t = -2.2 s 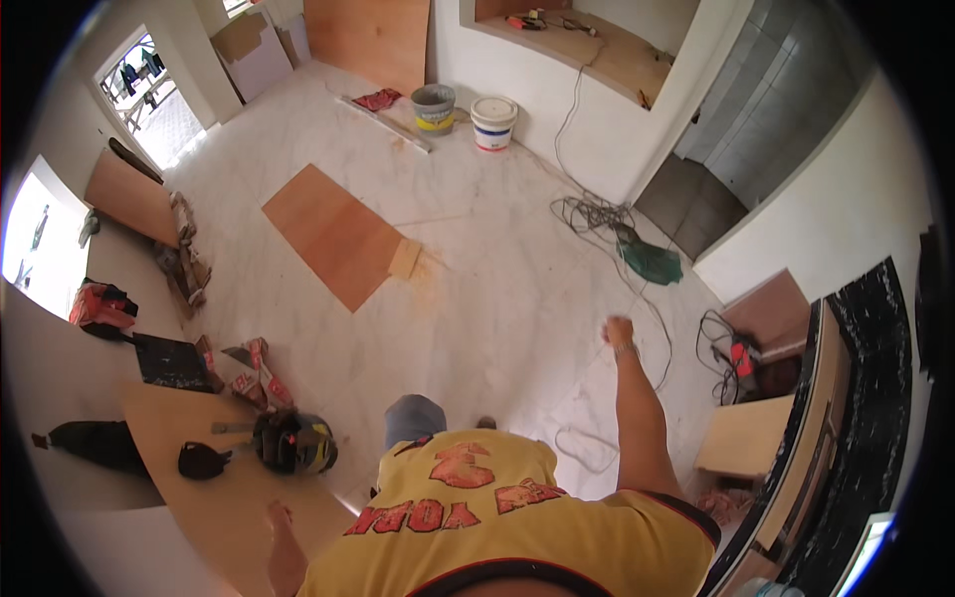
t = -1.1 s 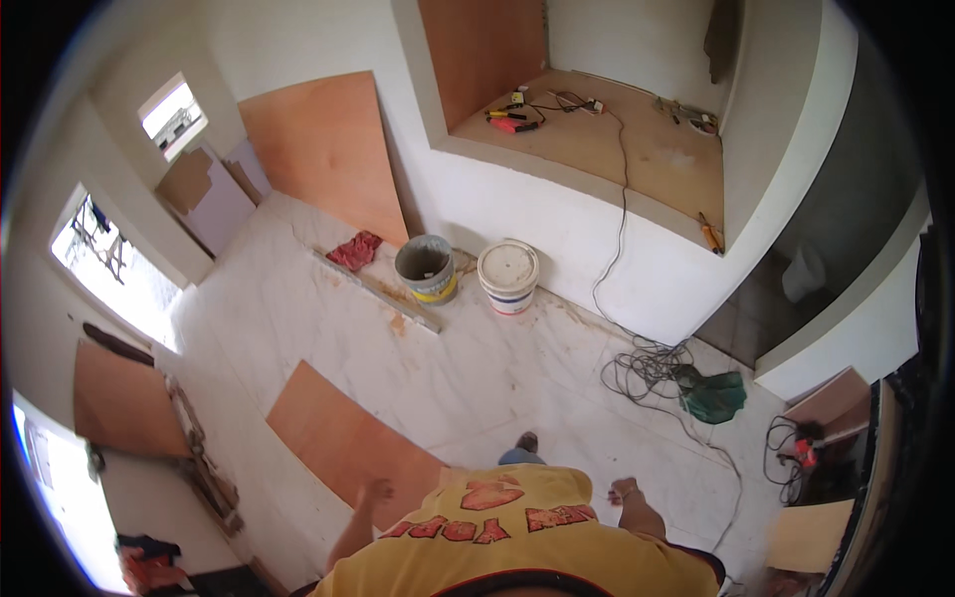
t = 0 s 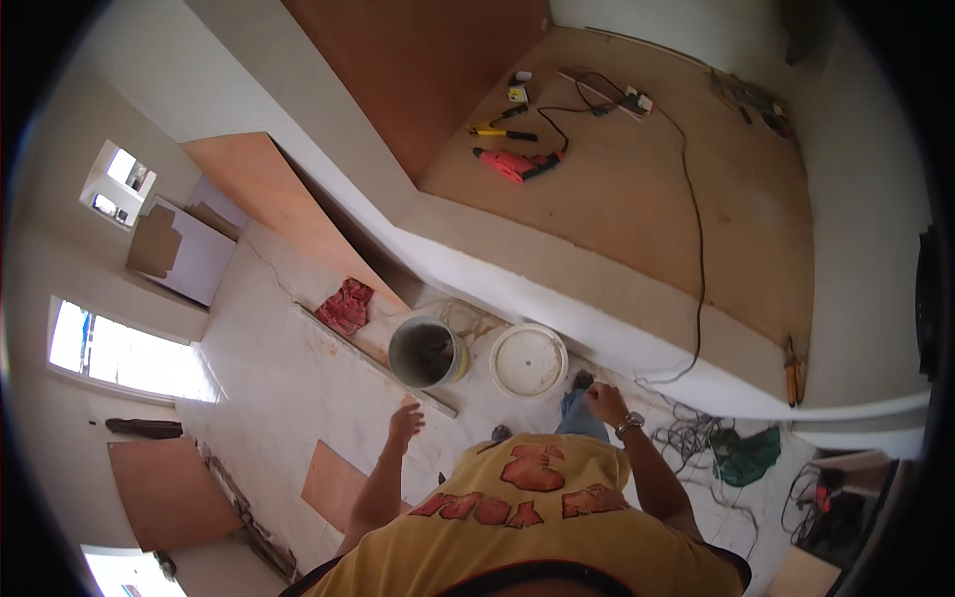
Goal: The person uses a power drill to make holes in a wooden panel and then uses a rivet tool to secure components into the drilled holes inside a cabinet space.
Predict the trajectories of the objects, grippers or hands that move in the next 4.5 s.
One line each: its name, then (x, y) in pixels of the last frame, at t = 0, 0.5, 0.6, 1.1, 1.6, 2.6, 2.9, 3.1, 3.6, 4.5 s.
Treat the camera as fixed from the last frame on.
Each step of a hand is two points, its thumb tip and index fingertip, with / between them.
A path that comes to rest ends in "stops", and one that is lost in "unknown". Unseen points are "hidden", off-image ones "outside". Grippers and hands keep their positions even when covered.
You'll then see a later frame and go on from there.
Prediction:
left hand: (418, 420)/(418, 406) (489, 453)/(488, 448) (498, 444)/(497, 439) (484, 437)/(485, 429) (450, 407)/(452, 408) (291, 36)/(305, 25) (300, 44)/(311, 33) (308, 37)/(316, 29) outside outside
right hand: (586, 393)/(589, 393) (573, 358)/(576, 358) (570, 359)/(571, 360) (569, 394)/(566, 391) (580, 395)/(580, 394) (588, 364)/(599, 373) (576, 318)/(586, 333) (562, 242)/(571, 257) (515, 80)/(519, 94) (510, 68)/(514, 82)

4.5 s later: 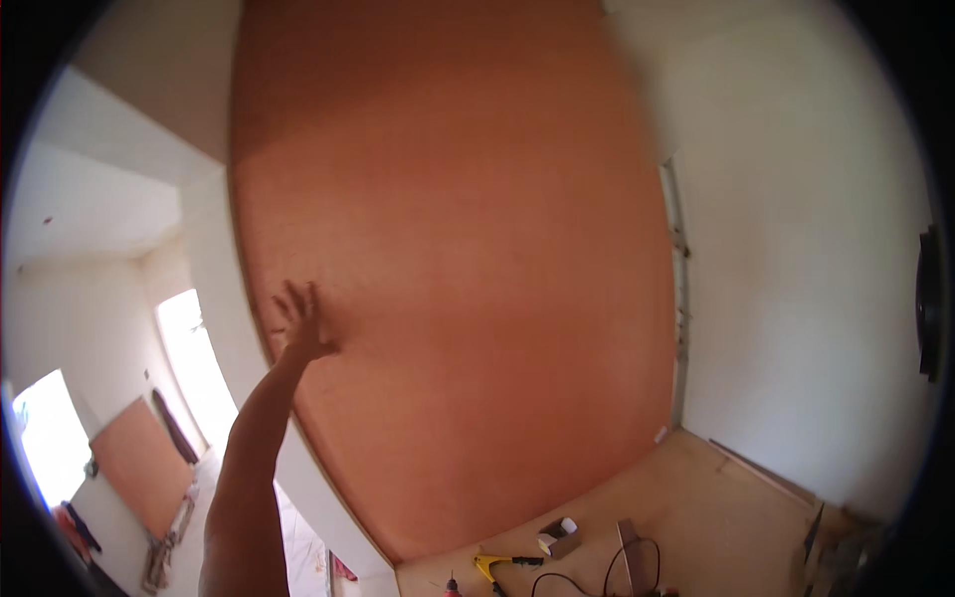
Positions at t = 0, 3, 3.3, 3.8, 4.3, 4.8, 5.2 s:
red corded power drill: (452, 590) (452, 590) (452, 590) outside outside outside outside
extension socket with cord: hidden (715, 587) (714, 586) (712, 583) (723, 596) (751, 591) (763, 553)
right hand: (499, 560)/(502, 569) (717, 578)/(730, 555) (637, 559)/(644, 539) outside outside unknown

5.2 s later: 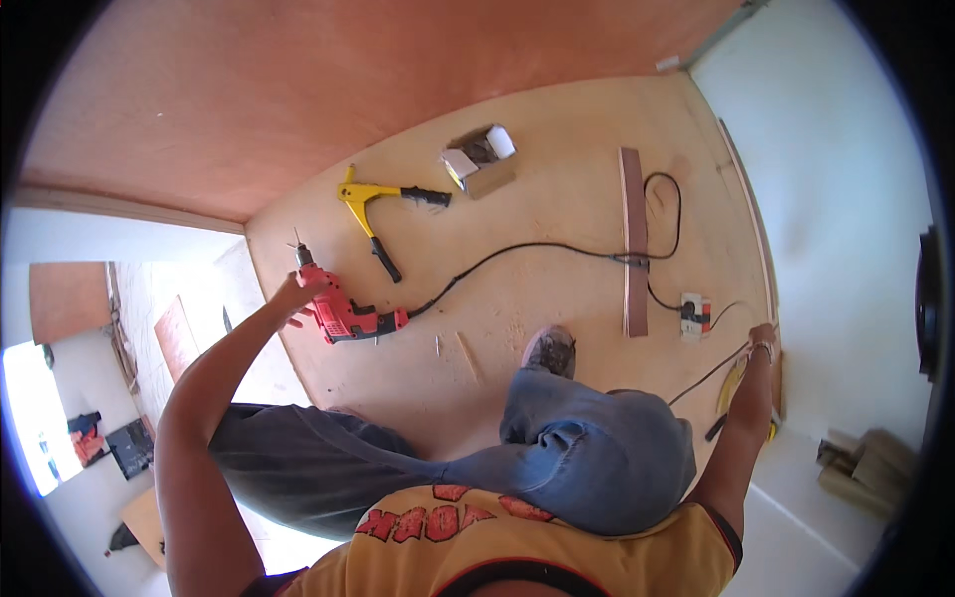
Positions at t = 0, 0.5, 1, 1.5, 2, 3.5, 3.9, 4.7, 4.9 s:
red corded power drill: (331, 307) (327, 302) (330, 319) (417, 259) (526, 245) (352, 216) (346, 241) (338, 237) (336, 243)
yellow hand rivet tool: (358, 197) (358, 197) (358, 197) (358, 197) (336, 211) (262, 344) stops
small open cardboard rivet box: (479, 160) (466, 167) (562, 162) stops
extension socket with cord: (694, 315) (673, 308) (673, 308) (673, 308) (673, 308) (673, 308) hidden hidden hidden
left hand: (331, 283)/(300, 273) (311, 288)/(285, 282) (333, 286)/(300, 287) (426, 222)/(404, 224) (385, 227)/(379, 207) (344, 210)/(334, 200) (322, 218)/(319, 212) (326, 226)/(317, 228) (320, 243)/(323, 246)
right hand: (747, 324)/(750, 328) (467, 177)/(448, 138) (530, 181)/(520, 145) (459, 303)/(446, 240) (559, 291)/(555, 237) (438, 241)/(408, 181) (405, 264)/(386, 221) (375, 269)/(361, 229) (385, 267)/(357, 224)

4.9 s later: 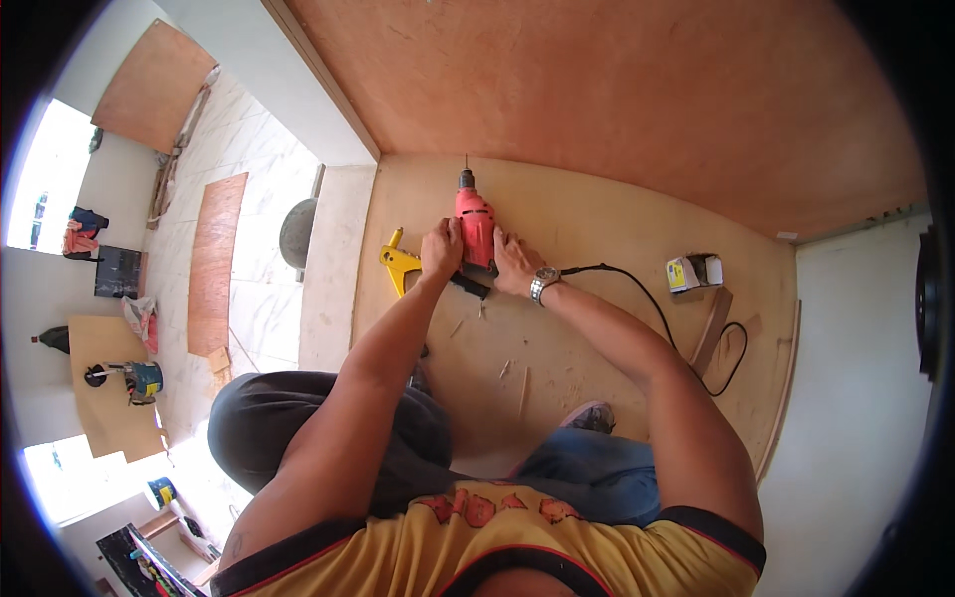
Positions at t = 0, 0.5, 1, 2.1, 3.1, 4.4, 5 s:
left hand: (458, 219)/(455, 223) (440, 215)/(430, 223) (509, 221)/(468, 211) (495, 221)/(458, 213) stops
right hand: (501, 275)/(501, 224) (487, 268)/(494, 216) (506, 269)/(510, 229) (496, 269)/(503, 239) (497, 267)/(504, 245) stops

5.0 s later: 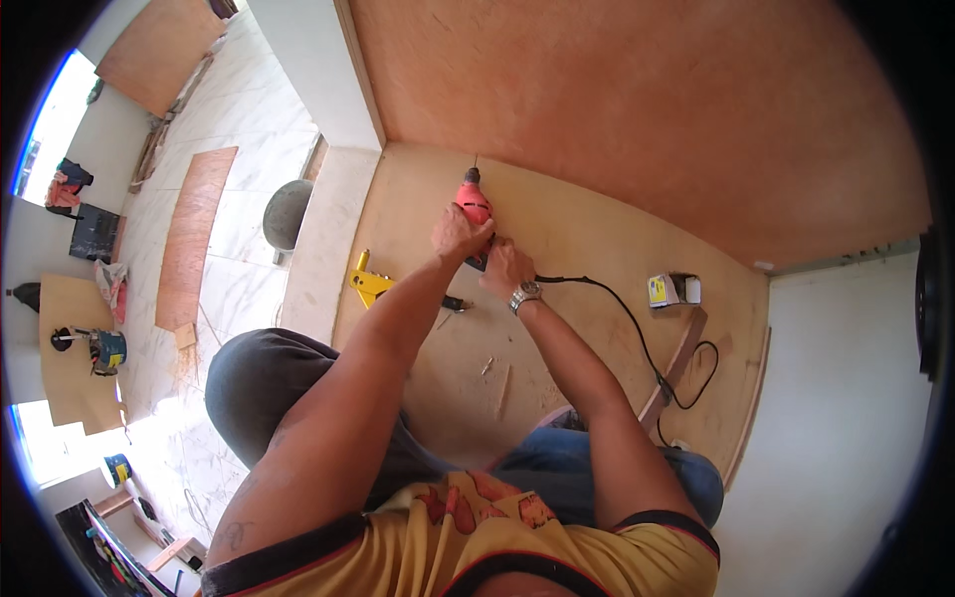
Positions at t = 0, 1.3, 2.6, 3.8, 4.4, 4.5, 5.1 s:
red corded power drill: (475, 213) (476, 208) (480, 217) (479, 205) (469, 213) (469, 222) (510, 246)
left hand: (491, 223)/(459, 214) (495, 218)/(459, 208) (498, 227)/(466, 216) (498, 212)/(466, 202) (487, 219)/(454, 210) (488, 230)/(454, 220) (527, 253)/(487, 241)
right hand: (491, 271)/(500, 247) (491, 264)/(496, 251) (500, 274)/(507, 249) (501, 256)/(504, 247) (550, 269)/(550, 236) (589, 268)/(589, 241) (664, 295)/(663, 287)

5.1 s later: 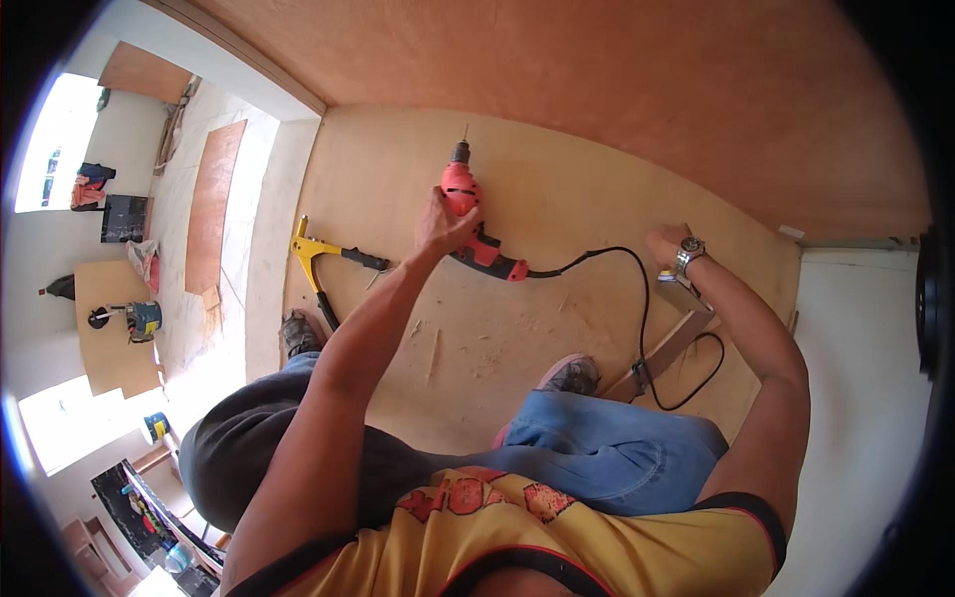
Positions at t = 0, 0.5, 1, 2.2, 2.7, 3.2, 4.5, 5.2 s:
red corded power drill: (461, 201) (492, 193) (496, 190) (500, 190) (501, 188) (502, 189) (524, 211) (593, 216)
small open cardboard rivet box: (671, 261) (688, 274) stops
left hand: (476, 209)/(440, 196) (509, 205)/(475, 196) (516, 203)/(481, 191) (518, 200)/(483, 190) (519, 200)/(484, 189) (519, 201)/(483, 189) (547, 225)/(510, 214) (612, 231)/(577, 213)
right hand: (654, 258)/(654, 249) (505, 272)/(518, 220) (513, 264)/(524, 218) (524, 258)/(531, 230) (523, 259)/(532, 225) (525, 258)/(533, 236) (547, 283)/(554, 252) (619, 286)/(621, 254)

